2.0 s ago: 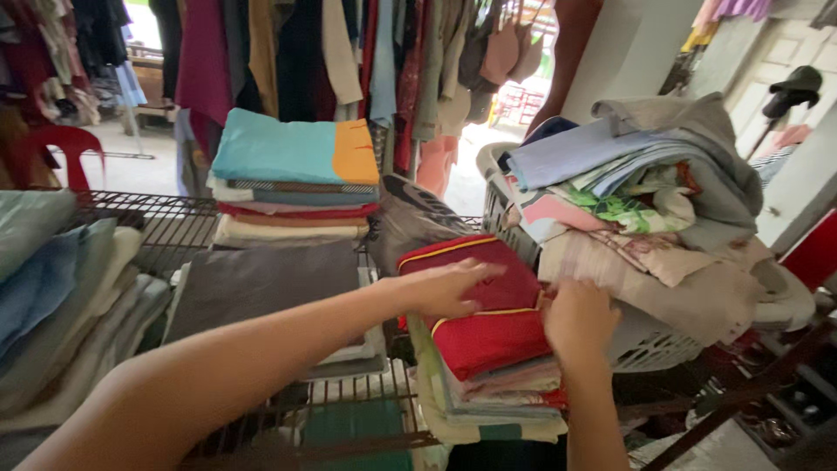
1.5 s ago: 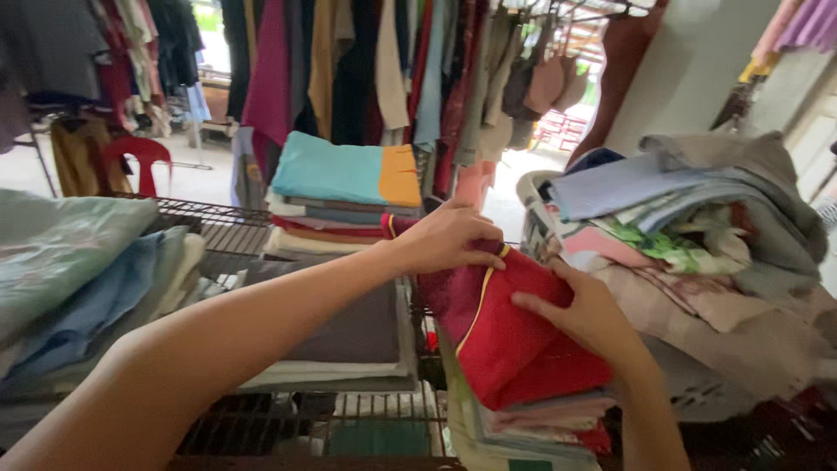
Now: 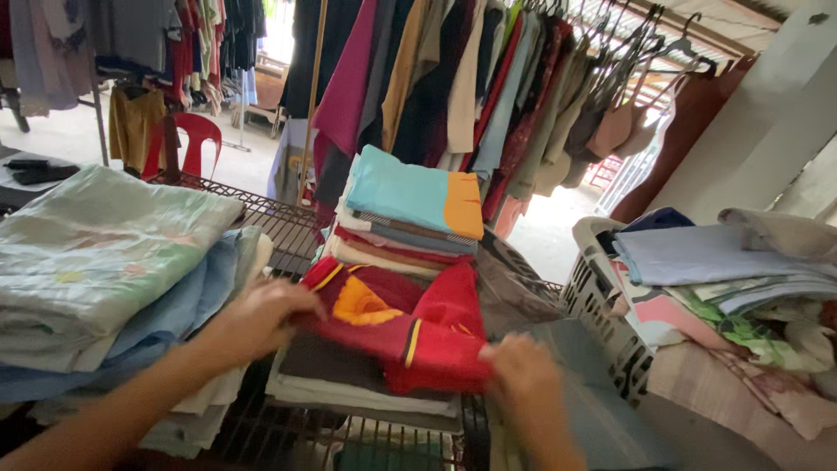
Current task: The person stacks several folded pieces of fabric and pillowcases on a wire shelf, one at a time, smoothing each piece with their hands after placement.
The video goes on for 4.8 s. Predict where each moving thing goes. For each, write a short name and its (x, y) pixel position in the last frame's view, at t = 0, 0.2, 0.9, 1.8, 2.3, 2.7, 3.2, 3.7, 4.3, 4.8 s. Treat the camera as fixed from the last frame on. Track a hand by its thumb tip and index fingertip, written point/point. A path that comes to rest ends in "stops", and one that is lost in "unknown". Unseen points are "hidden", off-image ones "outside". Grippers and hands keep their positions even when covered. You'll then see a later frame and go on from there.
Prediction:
red cloth with yellow stripes and flower: (399, 321) (412, 346) (473, 190) (444, 354) (448, 350) (408, 309) (388, 309) (405, 292) (446, 154) (439, 168)
left hand: (294, 327)/(321, 314) (289, 349)/(315, 338) (340, 24)/(337, 25) (285, 358)/(297, 343) (274, 363)/(304, 352) (305, 335)/(320, 320) (315, 332)/(317, 317) (350, 258)/(355, 243) (394, 14)/outside (391, 6)/outside
right hand: (491, 378)/(490, 358) (482, 417)/(477, 389) (620, 124)/(642, 111) (544, 450)/(537, 426) (510, 399)/(533, 392) (445, 354)/(439, 345) (419, 362)/(408, 351) (446, 355)/(438, 344) (618, 125)/(630, 106) (585, 67)/(590, 43)

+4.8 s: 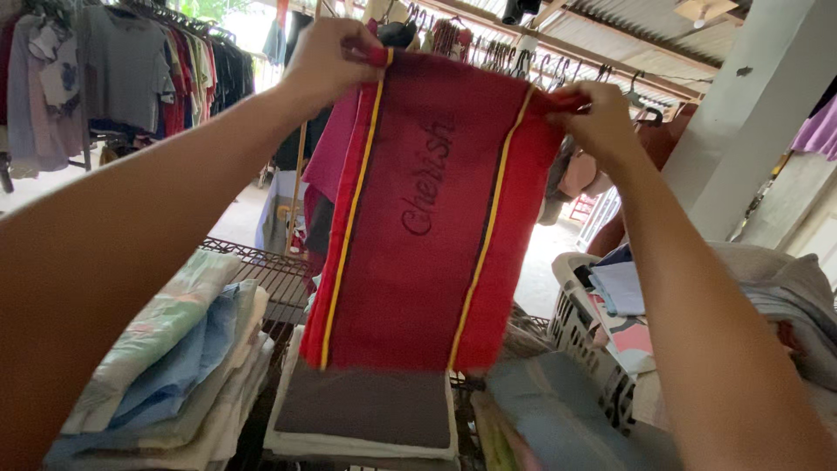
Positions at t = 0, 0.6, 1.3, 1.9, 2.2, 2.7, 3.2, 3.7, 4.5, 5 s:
red cloth with yellow stripes and flower: (429, 209) (396, 398) (387, 409) (395, 434) (394, 435) (438, 246) (384, 385) (382, 351) (379, 352) (377, 367)
left hand: (380, 74)/(377, 53) outside (318, 453)/(299, 421) outside/(315, 431) (298, 469)/(345, 427) (391, 220)/(387, 217) (298, 451)/(324, 431) (323, 321)/(312, 331) (329, 341)/(327, 308) (334, 347)/(343, 319)
right hand: (553, 117)/(555, 97) outside/(477, 459) outside outside outside/(458, 462) (532, 224)/(534, 202) (489, 456)/(470, 434) (452, 341)/(462, 337) (448, 350)/(453, 334) (455, 359)/(462, 341)

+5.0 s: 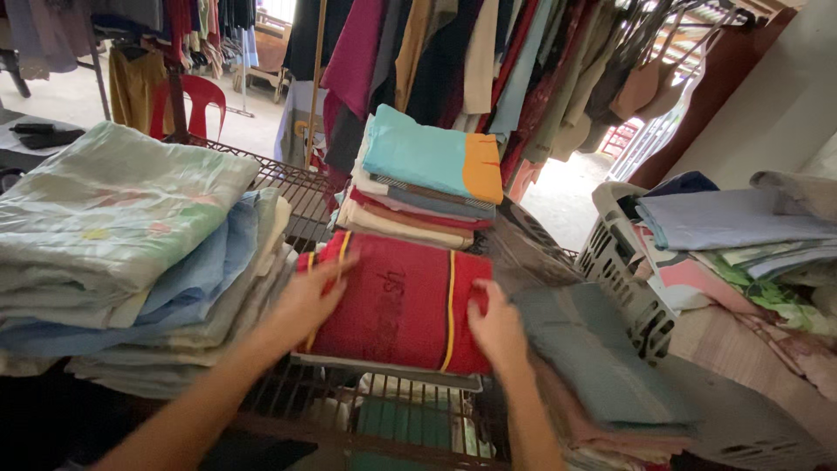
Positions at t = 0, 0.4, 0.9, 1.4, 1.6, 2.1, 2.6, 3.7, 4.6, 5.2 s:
red cloth with yellow stripes and flower: (392, 301) (395, 283) (388, 278) (370, 292) stops
gray-blue striped cloth: (595, 356) (595, 356) (595, 356) (595, 356) (595, 356) (603, 362) (584, 323) (391, 252) (396, 321) (411, 308)
left hand: (348, 279)/(357, 251) (350, 261)/(348, 238) (363, 367)/(388, 268) (403, 330)/(397, 276) (515, 363)/(516, 352) (609, 343)/(594, 326) (577, 286)/(544, 226) (287, 244)/(302, 237) (408, 360)/(424, 247) (340, 272)/(330, 271)
right hand: (472, 298)/(480, 281) (458, 264)/(465, 255) (431, 252)/(452, 229) (428, 290)/(454, 262) (548, 326)/(566, 314) (649, 346)/(669, 345) (615, 340)/(602, 297) (496, 275)/(475, 256) (461, 345)/(483, 290) (495, 312)/(515, 286)

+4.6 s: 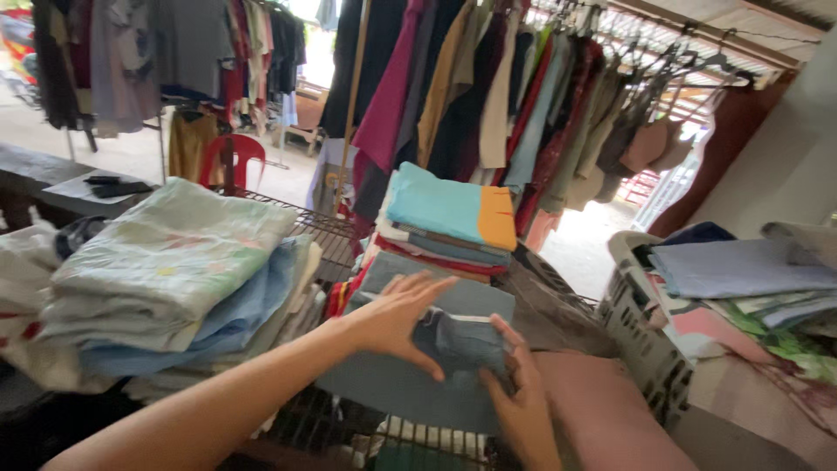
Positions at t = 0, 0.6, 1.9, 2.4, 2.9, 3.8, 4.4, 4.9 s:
gray-blue striped cloth: (425, 343) (438, 334) (447, 306) (493, 170) (434, 325) (437, 296) (437, 261) (433, 309)
left hand: (435, 380)/(451, 278) (376, 299)/(366, 299) (377, 274)/(378, 275) (422, 85)/(421, 80) (369, 280)/(364, 284) (395, 268)/(373, 249) (387, 220)/(371, 222) (396, 268)/(394, 231)
right hand: (484, 368)/(504, 318) (517, 341)/(536, 317) (547, 355)/(557, 325) (639, 150)/(655, 135) (522, 340)/(532, 336) (509, 252)/(519, 248) (540, 191)/(554, 187) (493, 270)/(522, 247)

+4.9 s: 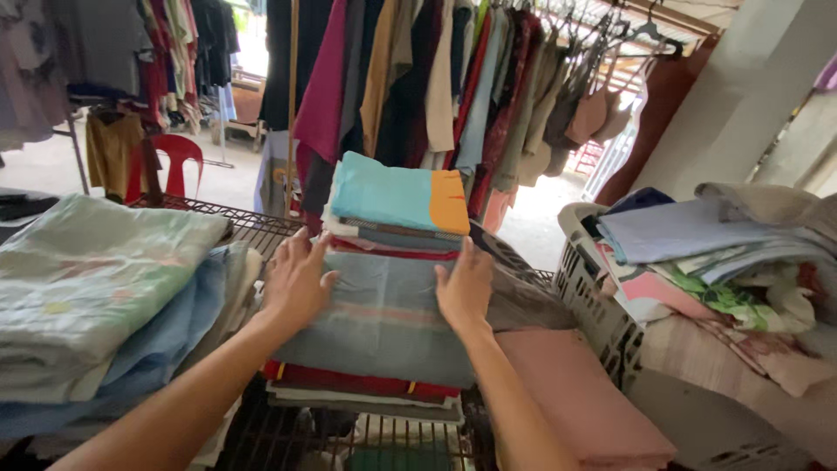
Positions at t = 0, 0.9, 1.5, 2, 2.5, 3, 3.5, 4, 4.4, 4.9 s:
gray-blue striped cloth: (379, 314) (363, 356) stops
pink cloth with branch design: (575, 392) (575, 392) (610, 407) (616, 304) (462, 202) (388, 323) (386, 338) (389, 316) (386, 289) (410, 201)
left hand: (335, 273)/(330, 233) (450, 328)/(451, 301) (583, 387)/(598, 344) (492, 228)/(484, 204) (347, 191)/(353, 155) (341, 370)/(345, 346) (349, 353)/(323, 257) (329, 304)/(321, 273) (321, 226)/(338, 200) (341, 159)/(321, 140)
right hand: (440, 264)/(468, 237) (510, 356)/(524, 343) (634, 381)/(641, 376) (660, 168)/(658, 152) (515, 213)/(512, 189) (439, 362)/(453, 348) (444, 366)/(473, 317) (470, 286)/(498, 239) (471, 233)/(471, 201) (501, 169)/(523, 150)

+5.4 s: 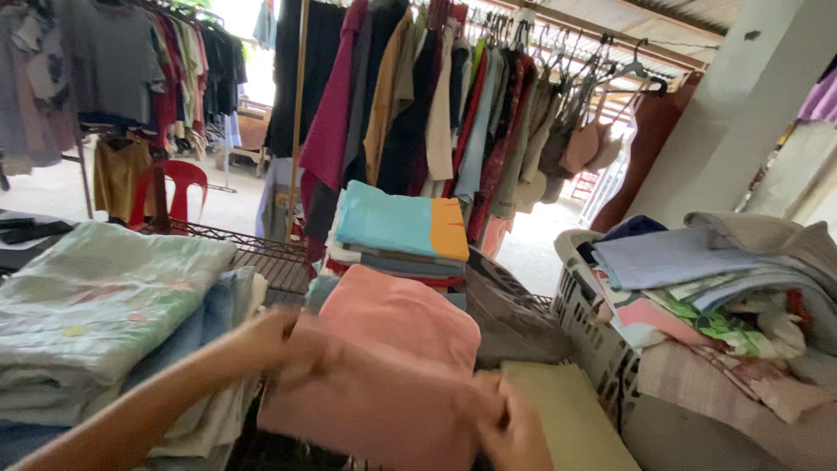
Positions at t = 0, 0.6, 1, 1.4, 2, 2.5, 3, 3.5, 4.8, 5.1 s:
pink cloth with branch design: (379, 366) (390, 326) (389, 304) (384, 321) (376, 319) stops
pale yellow cloth: (573, 416) (573, 416) (573, 416) (573, 416) (573, 416) (573, 416) (573, 416) (571, 405) (394, 324) (395, 328)
left hand: (334, 342)/(333, 340) (365, 274)/(343, 259) (337, 259)/(322, 252) (334, 265)/(317, 260) (380, 292)/(368, 288) (375, 291)/(368, 283) (542, 401)/(540, 384) (574, 449)/(560, 439) (331, 390)/(349, 346) (346, 368)/(353, 347)
right hand: (472, 383)/(479, 369) (460, 294)/(485, 291) (458, 254)/(470, 248) (448, 275)/(458, 259) (387, 295)/(395, 288) (388, 294)/(398, 284) (560, 392)/(569, 377) (618, 426)/(640, 455) (470, 405)/(454, 375) (451, 372)/(466, 363)

